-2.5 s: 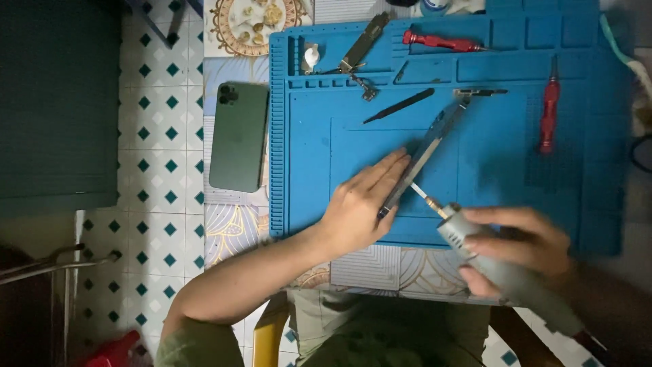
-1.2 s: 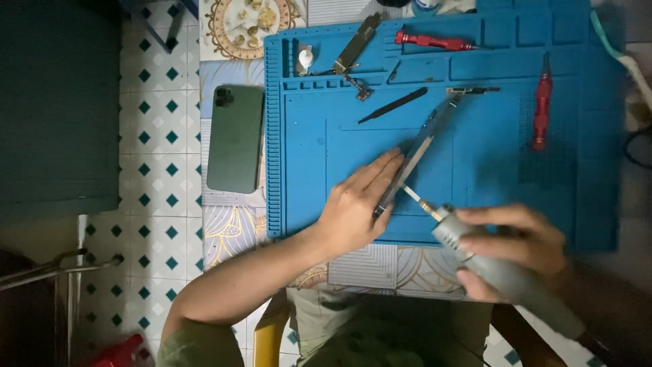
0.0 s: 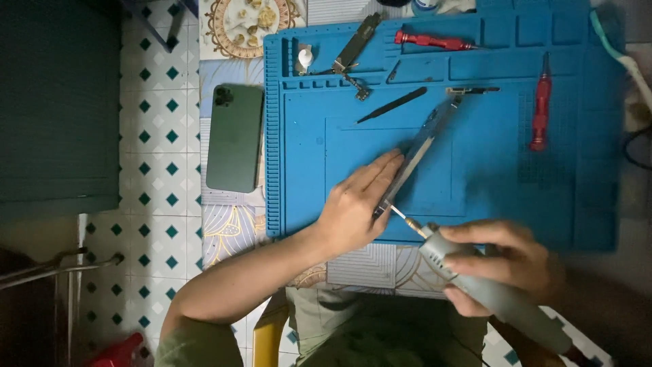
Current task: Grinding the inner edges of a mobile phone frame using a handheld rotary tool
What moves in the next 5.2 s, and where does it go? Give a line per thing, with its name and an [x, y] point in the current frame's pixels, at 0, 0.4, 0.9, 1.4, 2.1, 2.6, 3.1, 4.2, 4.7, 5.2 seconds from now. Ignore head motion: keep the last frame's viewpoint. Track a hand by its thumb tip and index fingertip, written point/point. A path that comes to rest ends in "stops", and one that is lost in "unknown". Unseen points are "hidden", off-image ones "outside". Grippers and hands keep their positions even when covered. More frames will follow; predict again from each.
grey rotary tool: [489, 292] [497, 280] [487, 295] [492, 285] [489, 293] [493, 283] [488, 290] [501, 274] [487, 293] [498, 278]
right hand: [448, 291]/[454, 264] [454, 285]/[460, 258] [446, 295]/[451, 269] [450, 288]/[457, 261] [445, 294]/[452, 267] [448, 284]/[456, 259] [446, 288]/[453, 264] [452, 275]/[461, 252] [447, 290]/[452, 267] [451, 278]/[459, 257]

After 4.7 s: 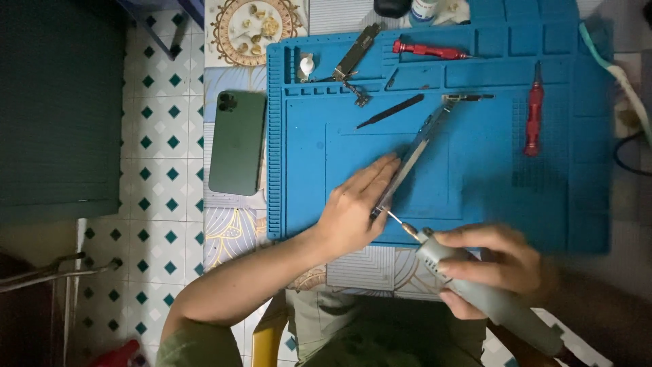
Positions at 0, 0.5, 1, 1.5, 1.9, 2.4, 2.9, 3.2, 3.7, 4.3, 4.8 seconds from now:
grey rotary tool: [483, 293] [494, 278] [486, 292] [505, 283] [494, 280] [485, 275] [484, 279] [489, 273] [480, 283] [482, 286] [491, 276]
right hand: [444, 290]/[449, 267] [448, 278]/[456, 257] [445, 289]/[451, 266] [461, 280]/[464, 254] [454, 281]/[459, 251] [445, 278]/[449, 249] [444, 278]/[448, 253] [446, 272]/[452, 246] [442, 281]/[447, 257] [442, 282]/[447, 258] [448, 273]/[453, 246]

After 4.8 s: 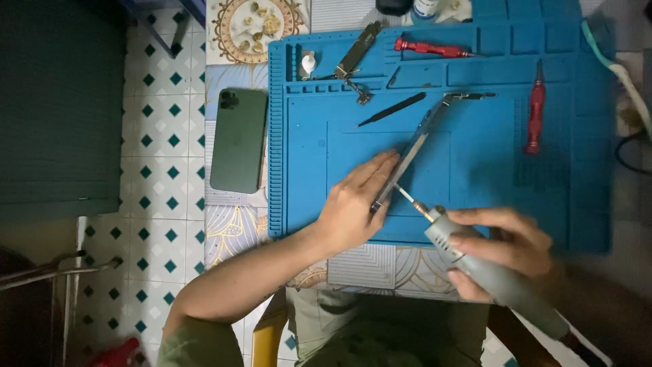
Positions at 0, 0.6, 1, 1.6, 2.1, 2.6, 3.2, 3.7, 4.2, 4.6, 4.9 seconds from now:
grey rotary tool: [492, 274] [495, 271] [486, 273] [493, 273] [487, 282] [493, 277] [493, 273] [482, 287] [491, 275] [486, 283] [485, 288]
right hand: [449, 271]/[454, 244] [449, 271]/[455, 246] [447, 273]/[449, 245] [454, 272]/[457, 245] [449, 282]/[453, 256] [452, 280]/[453, 254] [450, 276]/[454, 251] [445, 290]/[447, 261] [447, 277]/[453, 250] [445, 281]/[448, 257] [446, 286]/[449, 259]

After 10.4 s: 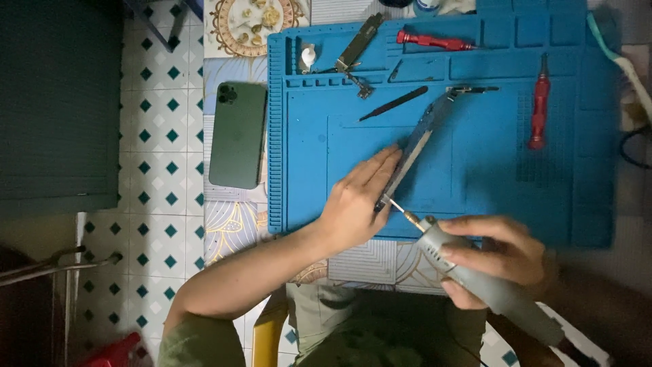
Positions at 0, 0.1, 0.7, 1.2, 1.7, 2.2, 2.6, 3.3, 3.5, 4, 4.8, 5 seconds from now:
right hand: [446, 286]/[448, 258] [445, 285]/[449, 257] [444, 286]/[449, 259] [444, 284]/[446, 257] [446, 286]/[450, 256] [443, 285]/[445, 256] [447, 282]/[451, 253] [446, 280]/[450, 254] [445, 281]/[450, 254] [446, 278]/[449, 250] [450, 276]/[453, 248] [450, 272]/[453, 245]

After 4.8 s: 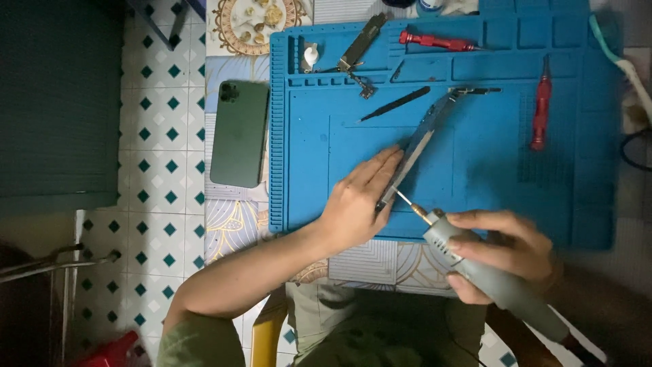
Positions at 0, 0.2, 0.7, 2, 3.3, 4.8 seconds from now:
right hand: [451, 275]/[454, 247] [451, 271]/[455, 244] [449, 272]/[454, 246] [449, 281]/[453, 253] [451, 279]/[454, 254] [450, 288]/[453, 259]

